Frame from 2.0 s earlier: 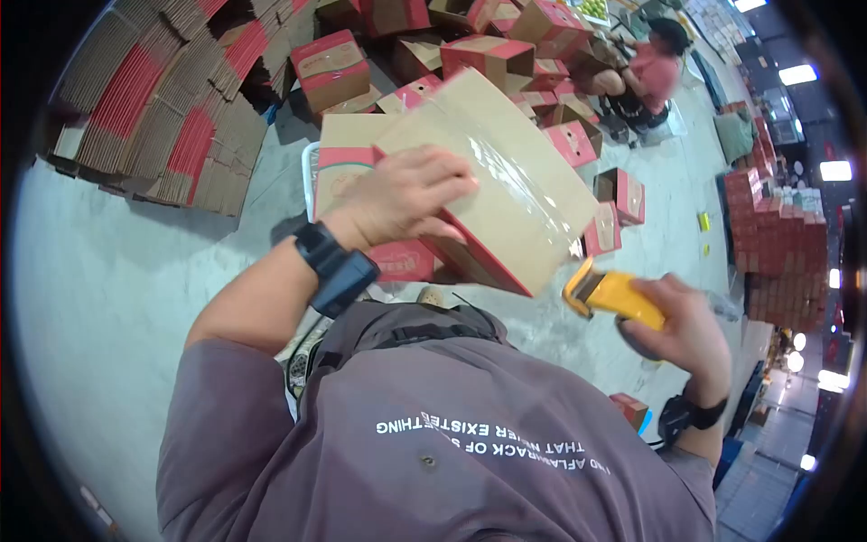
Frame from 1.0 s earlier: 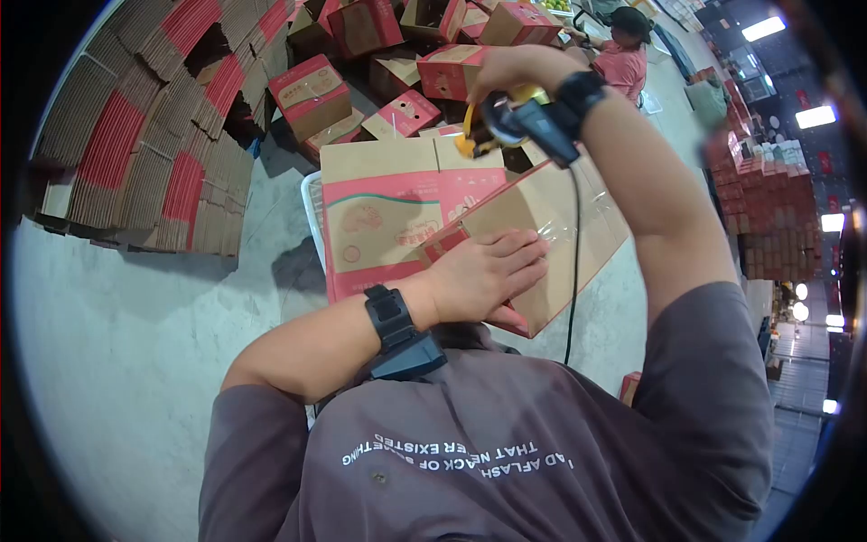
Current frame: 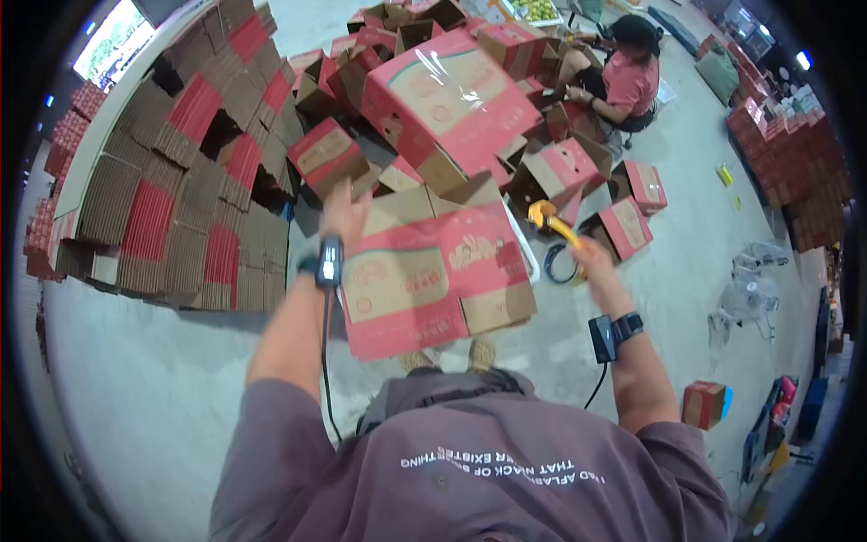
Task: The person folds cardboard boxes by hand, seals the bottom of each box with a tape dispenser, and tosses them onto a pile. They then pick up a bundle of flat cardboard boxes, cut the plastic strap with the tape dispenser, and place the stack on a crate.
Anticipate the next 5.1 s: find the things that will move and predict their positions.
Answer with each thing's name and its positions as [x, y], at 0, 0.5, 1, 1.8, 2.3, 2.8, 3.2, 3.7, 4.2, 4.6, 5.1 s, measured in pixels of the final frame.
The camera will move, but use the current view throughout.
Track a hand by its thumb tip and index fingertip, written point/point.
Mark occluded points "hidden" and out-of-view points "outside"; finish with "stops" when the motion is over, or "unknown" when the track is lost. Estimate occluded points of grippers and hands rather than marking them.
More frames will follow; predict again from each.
yellow tape dispenser: [558, 241] [548, 264] [507, 287] [438, 136] [569, 139] [466, 183] [476, 161] [430, 225] [300, 194] [268, 212] [586, 307]
red and brown cardboard box: [447, 108] [374, 113] stops
red and brown cardboard box: [433, 268] [413, 261] [403, 283] [453, 243] [472, 262] [433, 283] [431, 249] [427, 254] [417, 254] [425, 259] [452, 238]
left hand: [369, 214]/[351, 195] [347, 277]/[348, 259] [299, 220]/[287, 198] [368, 267]/[389, 232] [559, 302]/[599, 256] [442, 331]/[469, 313] [364, 202]/[357, 185] [383, 222]/[361, 184] [429, 304]/[421, 239] [424, 297]/[413, 237] [434, 295]/[429, 250]
right hand: [565, 251]/[567, 246] [565, 273]/[560, 269] [559, 319]/[551, 247] [463, 170]/[467, 134] [593, 152]/[582, 144] [522, 165]/[504, 166] [522, 148]/[506, 156] [497, 249]/[489, 190] [312, 175]/[324, 155] [312, 191]/[319, 164] [610, 319]/[601, 287]

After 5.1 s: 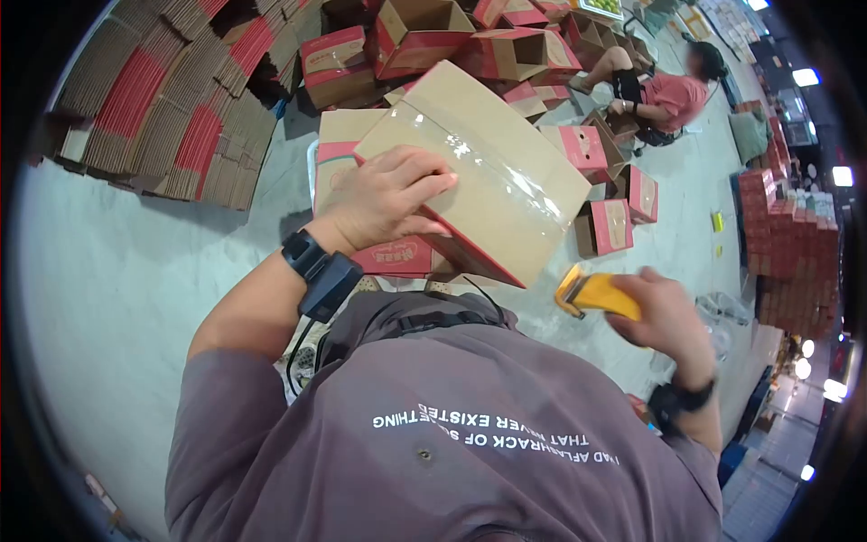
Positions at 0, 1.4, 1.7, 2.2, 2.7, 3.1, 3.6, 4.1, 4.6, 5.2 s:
yellow tape dispenser: [599, 295] [531, 115] [533, 240] [451, 177] [444, 199] [461, 210] stops
red and brown cardboard box: [471, 176] [520, 201] [493, 170] [466, 44] [452, 64] stops
left hand: [441, 231]/[453, 180] [446, 282]/[472, 211] [455, 256]/[493, 188] [531, 233]/[530, 226] [518, 274]/[512, 264] [541, 301]/[549, 293] [579, 310]/[582, 306] [620, 309]/[608, 300] [617, 332]/[611, 333] [550, 166]/[538, 144]
right hand: [609, 314]/[609, 280] [535, 133]/[552, 117] [523, 249]/[537, 228] [474, 180]/[478, 172] [458, 205]/[470, 187] [477, 218]/[478, 199] [533, 149]/[526, 146] [669, 135]/[645, 121] [525, 176]/[543, 149] [496, 245]/[493, 231]

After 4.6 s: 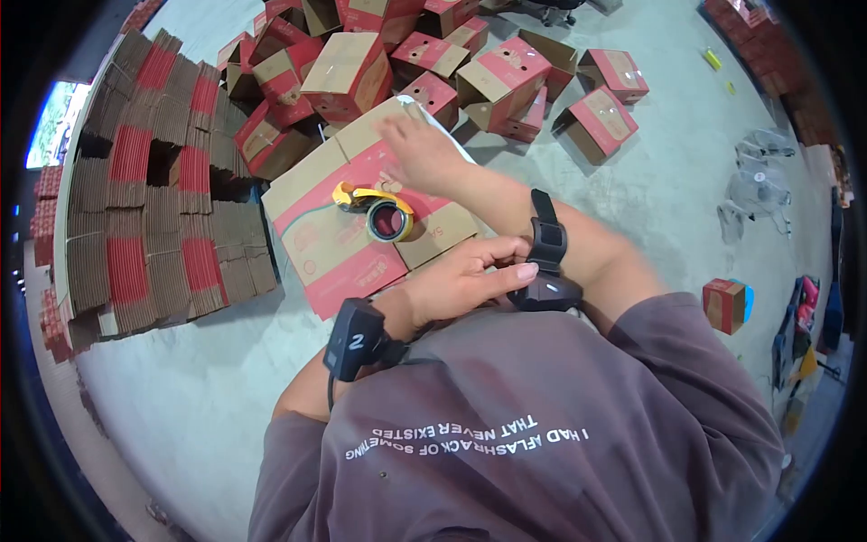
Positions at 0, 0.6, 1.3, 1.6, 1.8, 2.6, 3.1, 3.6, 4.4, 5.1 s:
left hand: [530, 271]/[541, 269] [381, 136]/[370, 122] [370, 160]/[344, 134] [403, 174]/[397, 149] [435, 220]/[436, 202] [177, 204]/[191, 154] unknown
right hand: [389, 154]/[384, 119] [385, 238]/[382, 225] [383, 273]/[373, 258] [403, 271]/[381, 258] [408, 240]/[372, 236] [439, 195]/[402, 144] unknown

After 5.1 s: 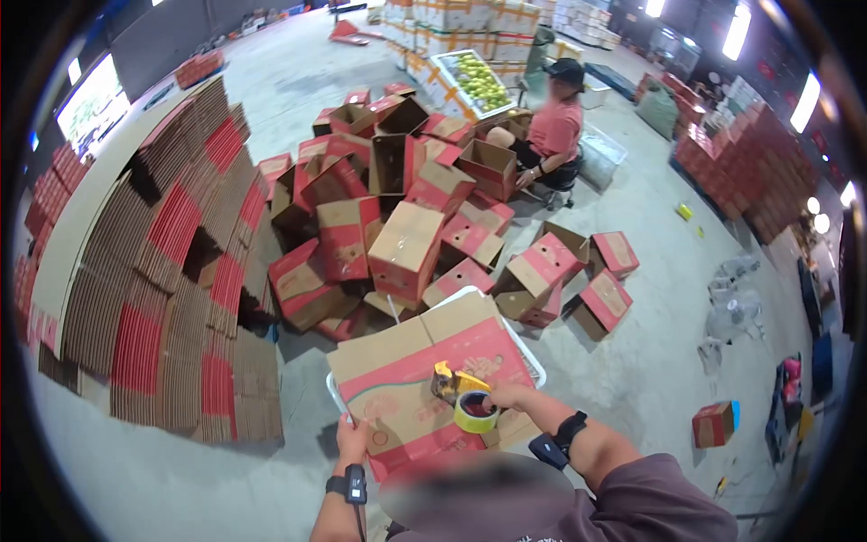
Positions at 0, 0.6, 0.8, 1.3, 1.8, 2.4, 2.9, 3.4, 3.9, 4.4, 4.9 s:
yellow tape dispenser: [466, 396] [629, 311] [598, 385] [541, 331] [460, 337] [561, 263] [528, 317] [556, 326] [470, 403] [282, 408] [342, 471]
red and brown cardboard box: [431, 386] [461, 443] [503, 434] [480, 396] [492, 423] [477, 398] [475, 409] [452, 385] [445, 413] [436, 410] [445, 411]
left hand: [365, 422]/[349, 415] [339, 430]/[337, 410] [308, 432]/[293, 403] [302, 410]/[287, 384] [472, 448]/[476, 416] [572, 425]/[593, 378] [424, 487]/[440, 468] [378, 374]/[361, 349] [462, 457]/[435, 411] [465, 459]/[436, 413] [456, 464]/[438, 431]
right hand: [480, 410]/[480, 400] [624, 338]/[621, 318] [599, 405]/[583, 358] [539, 362]/[519, 312] [478, 367]/[454, 310] [568, 263]/[556, 234] [535, 318]/[509, 298] [590, 304]/[556, 248] [516, 373]/[499, 331] [275, 404]/[278, 378] [385, 427]/[370, 387]

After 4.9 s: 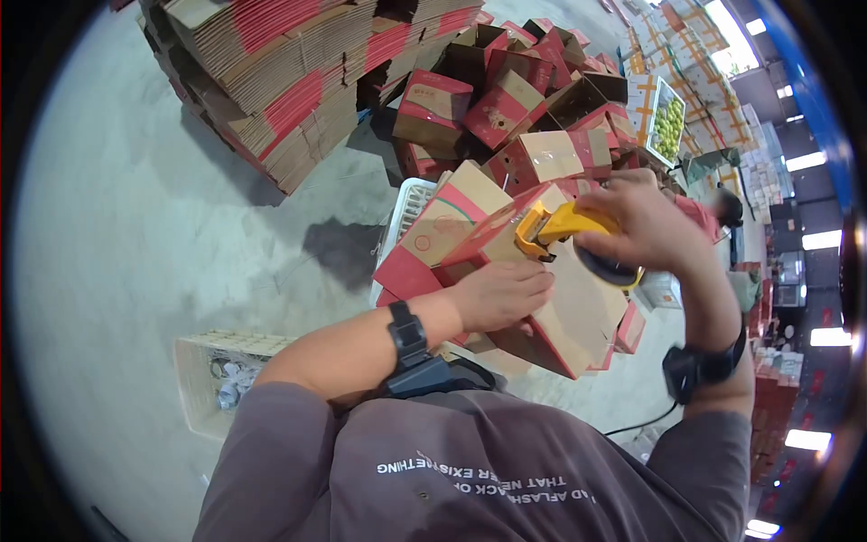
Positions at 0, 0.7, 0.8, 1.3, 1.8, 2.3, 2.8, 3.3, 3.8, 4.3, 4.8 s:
yellow tape dispenser: [580, 237] [591, 344] [612, 328] [586, 199] [666, 326] [607, 332] [563, 336] [616, 342] [613, 330] [650, 301] [627, 234]
red and brown cardboard box: [542, 285] [537, 269] [537, 268] [569, 299] [582, 297] [574, 195] [385, 161] stops
red and brown cardboard box: [436, 233] [436, 233] [436, 233] [436, 233] [436, 233] [436, 233] [504, 280] [553, 305] [535, 299] [580, 291] [607, 317]
left hand: [525, 330]/[551, 290] [538, 292]/[557, 251] [524, 283]/[534, 238] [552, 373]/[585, 337] [555, 363]/[585, 324] [568, 219]/[586, 180] [448, 267]/[440, 246] [519, 197]/[515, 168] [525, 198]/[508, 165] [547, 198]/[538, 159] [616, 301]/[622, 292]
right hand: [586, 243]/[588, 208] [587, 348]/[597, 332] [608, 335]/[616, 318] [575, 178]/[590, 176] [660, 330]/[665, 318] [618, 334]/[616, 327] [564, 345]/[560, 336] [617, 367]/[626, 344] [619, 346]/[627, 309] [640, 337]/[660, 299] [632, 260]/[635, 224]

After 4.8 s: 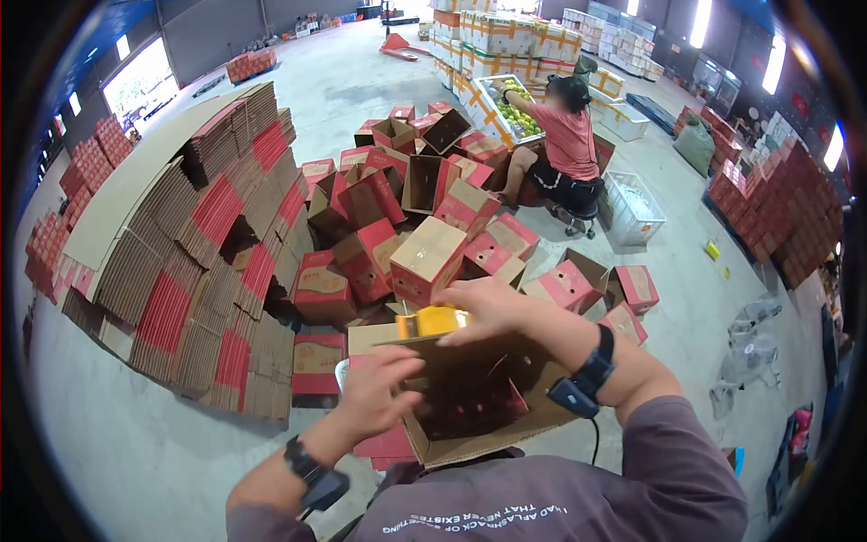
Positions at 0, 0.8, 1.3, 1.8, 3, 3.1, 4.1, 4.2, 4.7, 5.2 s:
yellow tape dispenser: [433, 322] [559, 211] [468, 353] [494, 308] [469, 259] [401, 258] [572, 381] [588, 397] [569, 340] [441, 291]
red and brown cardboard box: [481, 393] [440, 398] [439, 400] [452, 347] [482, 361] [478, 362] [481, 356] [481, 355] [485, 342] [507, 375]
left hand: [430, 404]/[438, 387] [516, 411]/[527, 377] [419, 473]/[439, 458] [394, 306]/[380, 299] [468, 418]/[463, 361] [467, 418]/[462, 362] [470, 413]/[465, 378] [477, 411]/[474, 375] [433, 408]/[425, 377] [497, 440]/[499, 393]
right hand: [450, 341]/[443, 300] [580, 220]/[570, 200] [483, 348]/[465, 334] [514, 300]/[508, 303] [475, 267]/[480, 243] [385, 252]/[398, 237] [592, 393]/[584, 362] [600, 405]/[591, 380] [566, 348]/[565, 328] [422, 287]/[432, 273]

